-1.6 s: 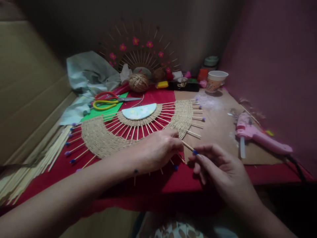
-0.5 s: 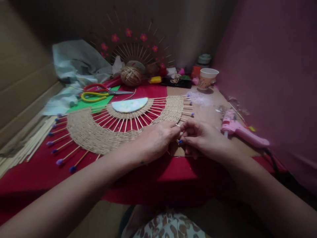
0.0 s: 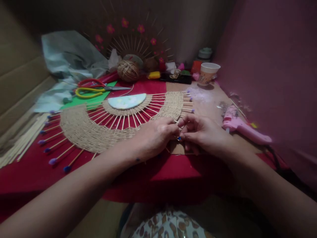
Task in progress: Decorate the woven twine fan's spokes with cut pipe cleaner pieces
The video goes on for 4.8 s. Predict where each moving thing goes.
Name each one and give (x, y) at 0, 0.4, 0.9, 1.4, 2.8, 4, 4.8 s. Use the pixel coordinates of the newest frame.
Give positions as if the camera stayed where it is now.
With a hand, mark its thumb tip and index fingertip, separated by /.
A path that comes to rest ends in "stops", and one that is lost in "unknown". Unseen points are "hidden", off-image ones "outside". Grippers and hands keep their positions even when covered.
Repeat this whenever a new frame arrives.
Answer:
left hand: (176, 134)/(174, 140) (176, 135)/(175, 141) (177, 134)/(175, 141) (176, 137)/(175, 139) (177, 139)/(174, 139) (178, 134)/(178, 130) (182, 135)/(177, 138)

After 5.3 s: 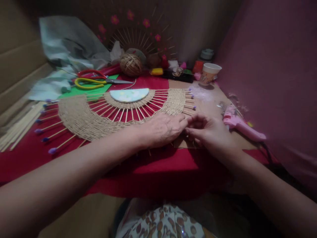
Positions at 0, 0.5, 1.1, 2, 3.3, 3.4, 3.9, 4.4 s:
right hand: (183, 130)/(186, 124) (180, 128)/(186, 134) (180, 131)/(186, 134) (186, 128)/(189, 132) (186, 131)/(183, 137) (187, 133)/(183, 138) (185, 130)/(183, 136) (179, 129)/(185, 134)

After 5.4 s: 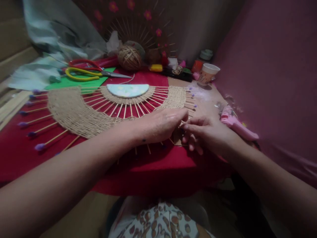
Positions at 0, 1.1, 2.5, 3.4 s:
left hand: (182, 123)/(182, 127) (150, 109)/(151, 112) (109, 64)/(106, 60) outside/(102, 1)
right hand: (181, 128)/(182, 133) (173, 97)/(174, 112) (154, 115)/(142, 113) (155, 114)/(144, 115)

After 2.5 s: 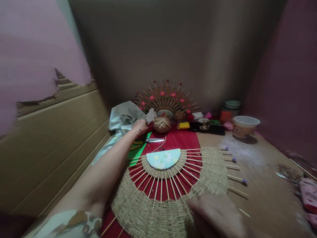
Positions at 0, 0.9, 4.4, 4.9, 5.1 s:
long pink pipe cleaner: hidden (148, 94) (165, 172) (166, 171) (162, 178)
left hand: (149, 128)/(147, 125) (147, 100)/(149, 101) (201, 173)/(199, 172) (197, 171)/(202, 170) (197, 178)/(200, 176)

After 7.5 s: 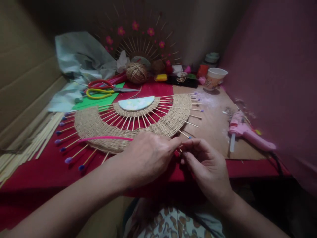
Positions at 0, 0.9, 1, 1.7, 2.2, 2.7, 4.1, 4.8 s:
woven twine fan with white center: (137, 122) (139, 124) (139, 124) (138, 125) (138, 126) (137, 127) (142, 129) (143, 126)
long pink pipe cleaner: (129, 139) (130, 138) (130, 138) (134, 136) (130, 140) (131, 143) (115, 166) (114, 114)
left hand: (174, 150)/(178, 148) (169, 150)/(171, 150) (169, 150)/(172, 149) (170, 152)/(177, 150) (168, 154)/(169, 154) (168, 158)/(166, 159) (167, 166)/(164, 173) (179, 154)/(171, 158)
right hand: (185, 153)/(183, 148) (185, 151)/(178, 149) (185, 151)/(178, 149) (182, 152)/(179, 151) (181, 154)/(178, 160) (176, 158)/(176, 163) (173, 157)/(173, 169) (174, 157)/(177, 168)

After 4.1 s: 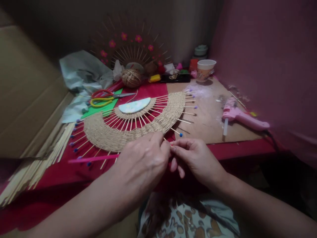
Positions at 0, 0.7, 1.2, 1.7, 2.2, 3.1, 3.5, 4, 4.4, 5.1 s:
woven twine fan with white center: (135, 123) (136, 121) (135, 122) (135, 122) (135, 123) (137, 113) (140, 112) stops
long pink pipe cleaner: (118, 156) (111, 114) (102, 137) (107, 141) (108, 145) (101, 133) (87, 133) (74, 138) (58, 150) (41, 157)
left hand: (162, 153)/(161, 159) (171, 141)/(166, 147) (159, 145)/(161, 150) (165, 150)/(165, 152) (161, 149)/(162, 153) (160, 135)/(160, 137) (156, 136)/(161, 135) (151, 132)/(143, 138) (143, 133)/(137, 142) (143, 135)/(134, 147)
right hand: (168, 145)/(169, 155) (170, 146)/(173, 154) (169, 149)/(170, 153) (170, 141)/(172, 154) (169, 145)/(170, 152) (164, 133)/(165, 129) (163, 133)/(159, 130) (158, 133)/(154, 127) (156, 136)/(151, 129) (154, 140)/(149, 133)

